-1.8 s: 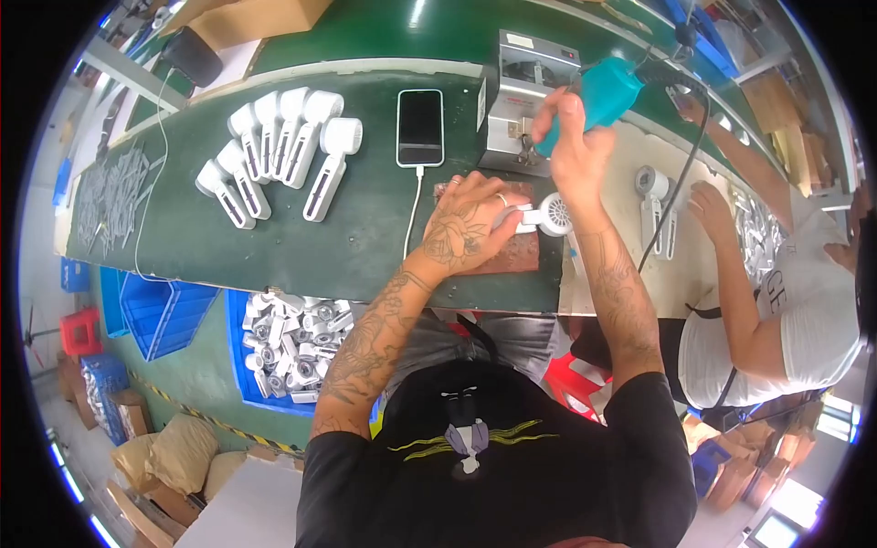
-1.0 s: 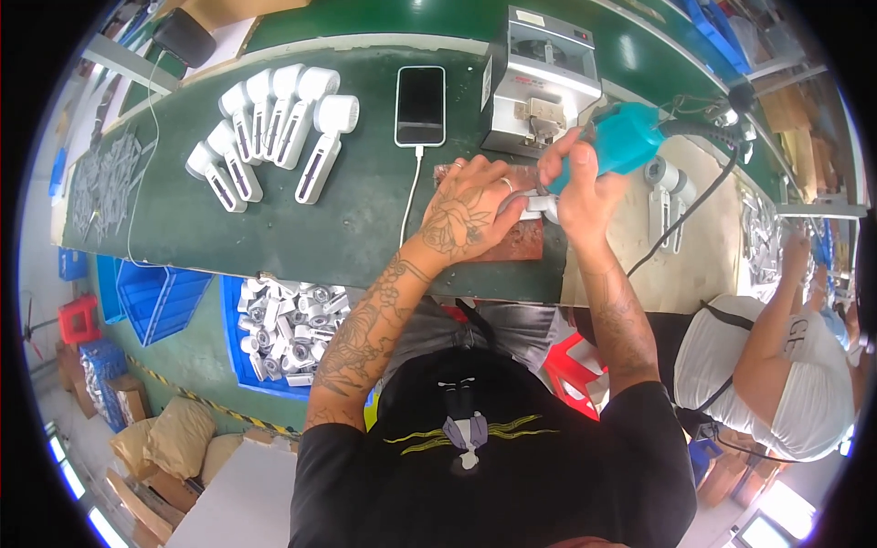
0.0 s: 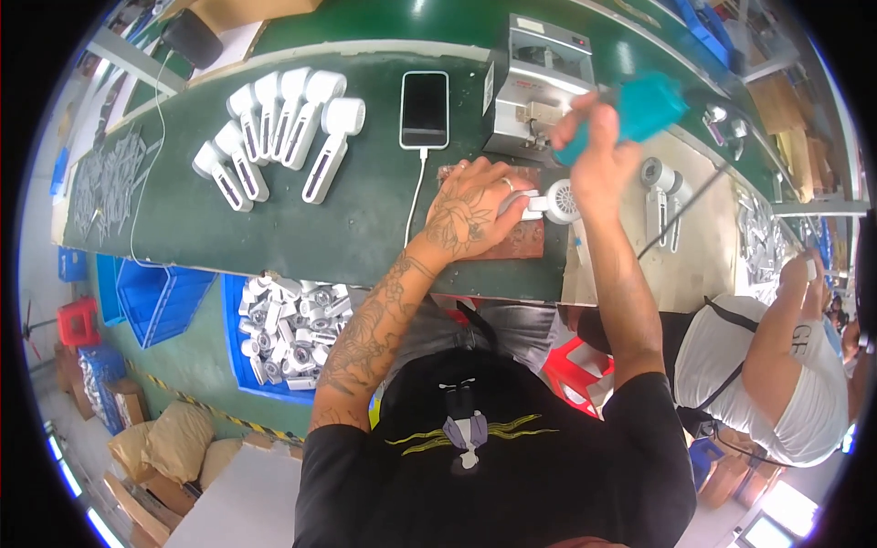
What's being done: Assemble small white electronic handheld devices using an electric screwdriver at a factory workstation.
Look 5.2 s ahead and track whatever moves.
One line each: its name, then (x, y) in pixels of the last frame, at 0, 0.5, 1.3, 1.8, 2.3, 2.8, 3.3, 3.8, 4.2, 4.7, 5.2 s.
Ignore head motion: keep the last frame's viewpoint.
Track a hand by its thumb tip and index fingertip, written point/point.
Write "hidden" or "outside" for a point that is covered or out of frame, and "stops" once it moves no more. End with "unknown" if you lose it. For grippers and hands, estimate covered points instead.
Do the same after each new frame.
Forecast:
teal electric screwdriver: (628, 116) (627, 173) (665, 246) (656, 289) (630, 268) (634, 271) (658, 294) (668, 323) (667, 299) (672, 163) (610, 92)
white handheld fan: (537, 204) (532, 207) (544, 232) (392, 179) (281, 225) (216, 217) (204, 189) stops
white handheld fan: (655, 200) (655, 200) (655, 200) (655, 200) (655, 200) (655, 200) (655, 200) (665, 199) (664, 204) (561, 203) (543, 200)
left hand: (521, 204)/(518, 186) (521, 206)/(512, 192) (519, 246)/(525, 222) (364, 188)/(410, 198) (265, 232)/(310, 225) (221, 231)/(219, 225) (378, 141)/(356, 119) (663, 210)/(635, 191) (621, 207)/(615, 190) (523, 194)/(528, 177) (538, 215)/(529, 186)
right hand: (602, 102)/(576, 102) (595, 167)/(577, 159) (674, 253)/(627, 213) (662, 305)/(619, 256) (637, 283)/(589, 238) (640, 287)/(595, 243) (643, 310)/(614, 266) (655, 342)/(628, 293) (650, 313)/(636, 274) (666, 155)/(623, 128) (590, 85)/(570, 88)

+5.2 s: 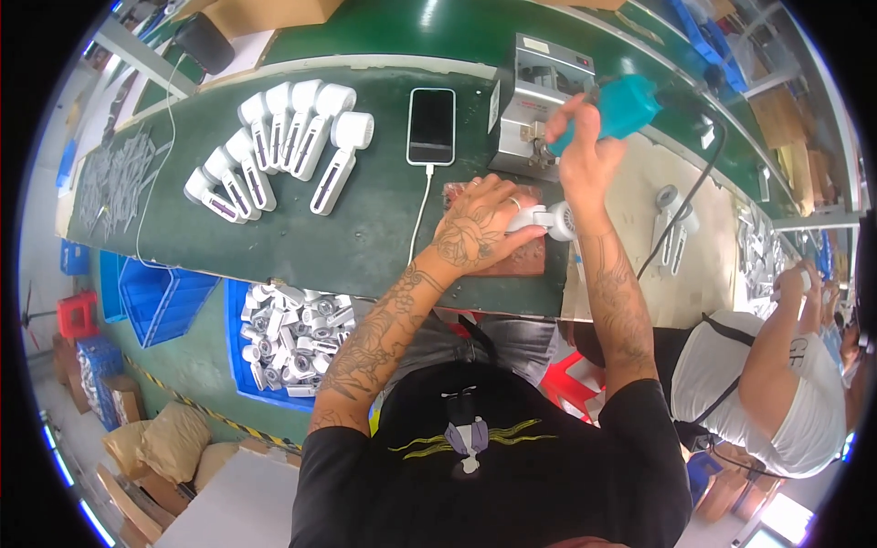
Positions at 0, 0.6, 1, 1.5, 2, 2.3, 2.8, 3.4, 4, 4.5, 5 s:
teal electric screwdriver: (607, 112) (623, 160) (616, 162) (614, 114) (639, 169) (632, 187) (644, 196) (642, 207) (641, 198) (639, 200) (632, 197)
left hand: (537, 233)/(529, 204) (535, 235)/(523, 207) (539, 233)/(522, 205) (530, 224)/(526, 201) (529, 224)/(525, 201) (528, 225)/(525, 199) (524, 227)/(537, 210) (526, 235)/(528, 225) (524, 225)/(528, 214) (524, 225)/(530, 211) (523, 225)/(535, 205)
right hand: (587, 106)/(568, 109) (602, 153)/(575, 151) (592, 156)/(571, 161) (589, 102)/(572, 102) (608, 155)/(588, 151) (604, 176)/(585, 168) (631, 187)/(595, 171) (633, 206)/(591, 176) (623, 189)/(597, 174) (619, 191)/(594, 176) (608, 188)/(588, 184)

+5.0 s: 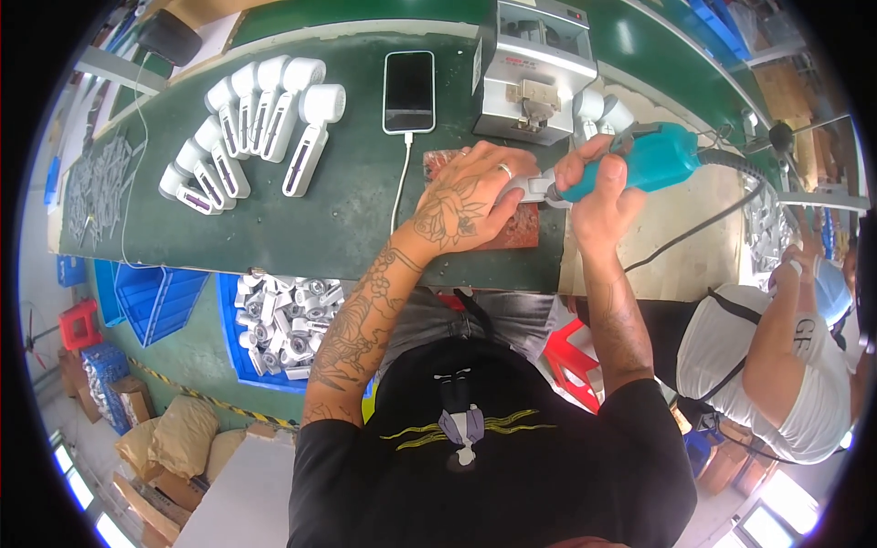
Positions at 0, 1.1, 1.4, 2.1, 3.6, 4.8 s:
teal electric screwdriver: (637, 163) (655, 267) (648, 273) (673, 311) (611, 65) (610, 108)
white handheld fan: (532, 188) (164, 237) (173, 212) stops
white handheld fan: (588, 119) (588, 119) (588, 119) (586, 122) (528, 183) (523, 182)
left hand: (514, 193)/(527, 171) (182, 242)/(162, 240) (236, 167)/(215, 157) (616, 159)/(590, 131) (521, 190)/(523, 164) (526, 197)/(515, 164)
right hand: (610, 153)/(586, 147) (659, 290)/(611, 238) (641, 299)/(598, 244) (663, 338)/(625, 278) (574, 55)/(554, 58) (583, 100)/(556, 111)

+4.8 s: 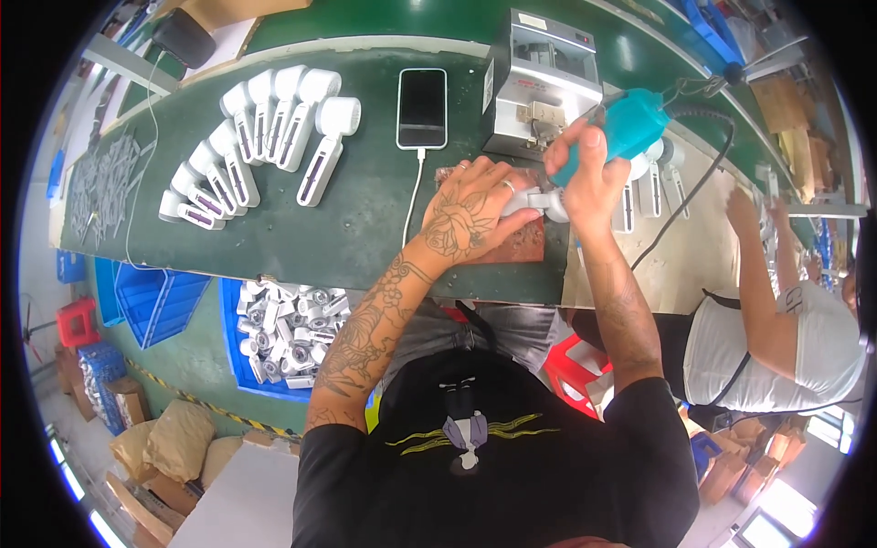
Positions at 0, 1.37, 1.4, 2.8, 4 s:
teal electric screwdriver: (617, 133) (628, 173) (629, 172) (628, 286) (609, 281)
white handheld fan: (189, 212) (189, 212) (189, 212) (177, 213) (171, 205)
white handheld fan: (534, 201) (532, 204) (532, 203) (173, 232) (167, 223)
left hand: (535, 215)/(525, 184) (525, 212)/(530, 182) (525, 212)/(530, 181) (258, 184)/(215, 174) (247, 194)/(212, 168)
right hand: (592, 126)/(566, 134) (598, 171)/(576, 164) (599, 173)/(575, 166) (633, 303)/(585, 263) (613, 298)/(568, 255)

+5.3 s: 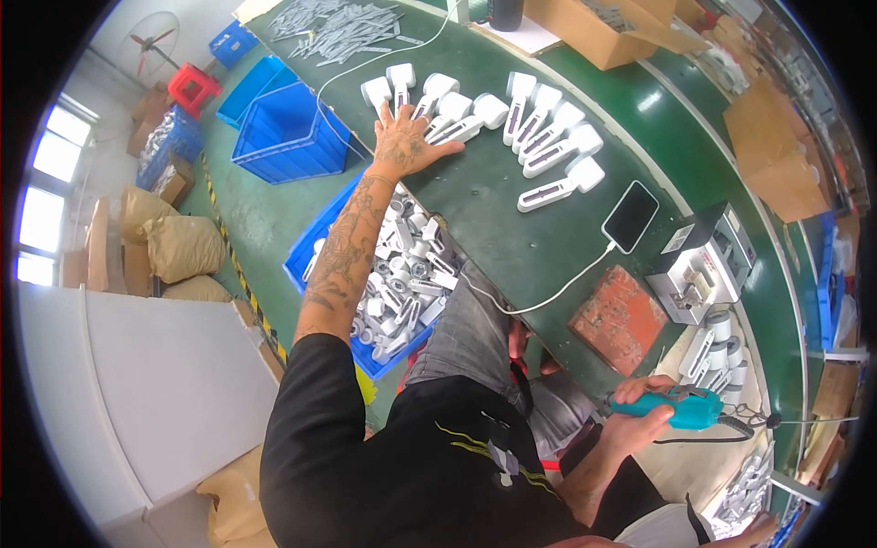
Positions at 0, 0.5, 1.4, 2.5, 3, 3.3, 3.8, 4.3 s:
white handheld fan: (380, 100) (369, 103) (363, 110) hidden hidden hidden hidden hidden
bunch of five white handheld fans: (550, 134) (550, 134) (550, 134) (554, 141) (550, 133) (513, 153) (346, 249) (367, 270)
left hand: (459, 147)/(428, 118) (458, 145)/(429, 110) (450, 148)/(423, 114) (566, 195)/(565, 135) (556, 184)/(552, 135) (521, 204)/(514, 165) (370, 270)/(341, 259) (370, 276)/(360, 275)
right hand: (671, 415)/(654, 377) (669, 418)/(652, 380) (668, 412)/(651, 376) (666, 427)/(649, 389) (665, 428)/(649, 392) (662, 432)/(646, 392) (680, 407)/(656, 368) (678, 416)/(658, 377)

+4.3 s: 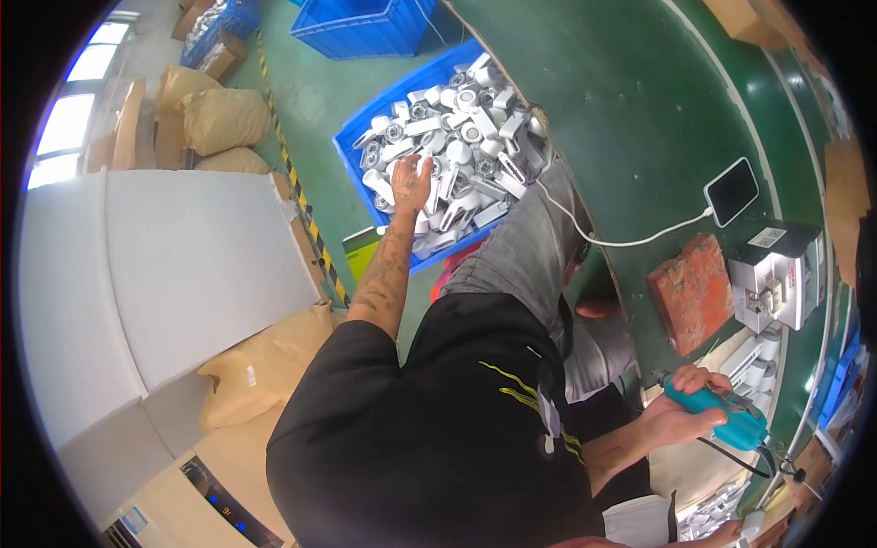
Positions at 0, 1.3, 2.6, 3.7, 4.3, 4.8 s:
teal electric screwdriver: (719, 414) (700, 455) (811, 342) (788, 361) (811, 347) (798, 380)
white handheld fan: (743, 356) (754, 349) (714, 327) stops
left hand: (430, 161)/(419, 158) (732, 360)/(754, 351) (707, 333)/(728, 318) (706, 333)/(718, 309) (713, 318)/(728, 313) (714, 317)/(728, 312)
right hand: (722, 423)/(713, 372) (695, 455)/(701, 421) (814, 322)/(804, 306) (789, 346)/(771, 327) (814, 332)/(806, 308) (801, 361)/(791, 335)

